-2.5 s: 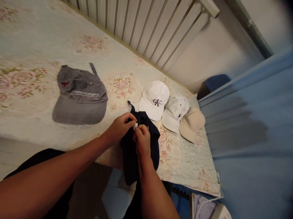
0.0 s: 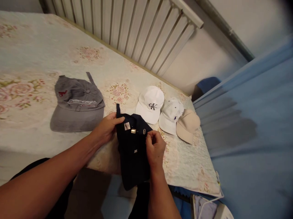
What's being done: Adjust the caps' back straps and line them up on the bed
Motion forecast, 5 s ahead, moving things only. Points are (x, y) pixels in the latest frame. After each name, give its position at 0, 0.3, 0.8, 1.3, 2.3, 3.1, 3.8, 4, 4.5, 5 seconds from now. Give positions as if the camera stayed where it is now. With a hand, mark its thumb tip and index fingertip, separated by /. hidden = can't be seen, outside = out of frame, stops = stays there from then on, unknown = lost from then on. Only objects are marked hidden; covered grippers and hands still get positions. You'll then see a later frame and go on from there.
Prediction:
black baseball cap: (134, 149) (132, 149) (132, 148) (132, 148) (137, 152) (136, 155) stops
left hand: (128, 119)/(126, 117) (125, 118)/(123, 114) (123, 117)/(125, 110) (125, 111)/(129, 109) (134, 106)/(139, 100) (144, 128)/(138, 129) (149, 132)/(149, 138) (149, 133)/(148, 138) (148, 129)/(148, 136) (146, 131)/(147, 135)
right hand: (149, 135)/(147, 136) (138, 139)/(136, 133) (138, 132)/(142, 125) (146, 128)/(149, 124) (159, 129)/(157, 127) (155, 127)/(153, 127) (154, 129)/(152, 128) (153, 128)/(152, 128) (152, 129)/(151, 128) (151, 129)/(150, 128)

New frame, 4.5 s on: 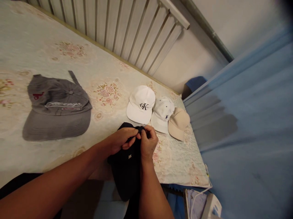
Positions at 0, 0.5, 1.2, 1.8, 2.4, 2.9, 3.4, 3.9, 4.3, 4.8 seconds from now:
left hand: (139, 131)/(139, 138) (137, 132)/(139, 137) (137, 133)/(135, 136) (134, 129)/(133, 134) (137, 131)/(134, 129) (130, 136)/(131, 128) (115, 129)/(117, 129) (117, 126)/(114, 127) (112, 125)/(112, 125) (112, 126)/(111, 125)
right hand: (144, 130)/(143, 129) (143, 131)/(142, 130) (142, 132)/(139, 132) (140, 132)/(135, 132) (141, 133)/(141, 127) (147, 130)/(144, 127) (146, 130)/(146, 128) (146, 130)/(143, 133) (145, 130)/(140, 132) (142, 131)/(138, 133)

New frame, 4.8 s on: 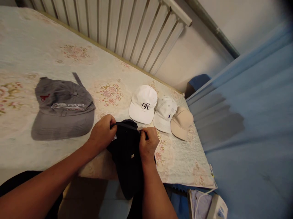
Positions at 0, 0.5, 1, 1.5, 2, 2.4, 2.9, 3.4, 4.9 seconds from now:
left hand: (114, 125)/(114, 125) (123, 131)/(124, 129) (140, 132)/(141, 132) (140, 133)/(137, 129) (138, 131)/(135, 128) (138, 133)/(137, 128) (129, 134)/(130, 127) (119, 129)/(125, 123) (124, 127)/(128, 122)
right hand: (145, 131)/(140, 132) (145, 131)/(141, 132) (142, 132)/(138, 133) (144, 134)/(140, 130) (136, 144)/(137, 141) (147, 128)/(143, 126) (148, 129)/(146, 125) (150, 130)/(148, 126) (145, 126)/(144, 131)

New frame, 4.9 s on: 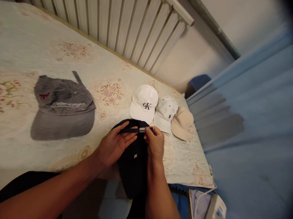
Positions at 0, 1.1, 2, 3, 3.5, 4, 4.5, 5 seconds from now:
left hand: (125, 128)/(129, 122) (126, 127)/(129, 122) (125, 128)/(129, 122) (122, 127)/(128, 122) (134, 130)/(134, 133) (136, 129)/(133, 129) (139, 129)/(137, 128) (135, 126)/(133, 131)
right hand: (146, 127)/(146, 131) (150, 128)/(150, 130) (146, 126)/(142, 131) (140, 128)/(141, 134) (135, 129)/(135, 137) (148, 130)/(147, 132) (144, 131)/(145, 132) (136, 134)/(138, 134)

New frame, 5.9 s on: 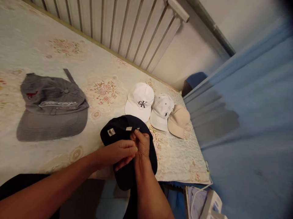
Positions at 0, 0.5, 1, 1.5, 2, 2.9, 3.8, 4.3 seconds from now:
left hand: (139, 148)/(132, 156) (132, 134)/(133, 127) (131, 130)/(128, 128) (131, 128)/(129, 130) (130, 130)/(127, 130) stops
right hand: (135, 130)/(139, 140) (129, 135)/(134, 137) (130, 134)/(132, 135) (132, 133)/(134, 134) (131, 133)/(134, 137) stops

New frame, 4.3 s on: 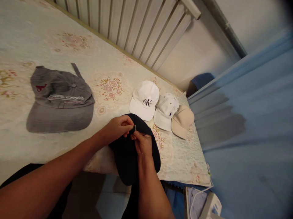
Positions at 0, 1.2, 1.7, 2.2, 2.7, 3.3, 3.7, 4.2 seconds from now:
left hand: (135, 127)/(132, 127) (134, 131)/(131, 137) (130, 125)/(131, 129) (133, 126)/(130, 127) (135, 126)/(129, 127) (136, 126)/(134, 130) (138, 127)/(135, 131) (132, 126)/(135, 123)
right hand: (134, 131)/(137, 134) (136, 130)/(138, 135) (135, 129)/(137, 132) (136, 129)/(138, 131) (139, 126)/(136, 132) (139, 126)/(139, 131) (141, 126)/(141, 132) (150, 125)/(148, 132)

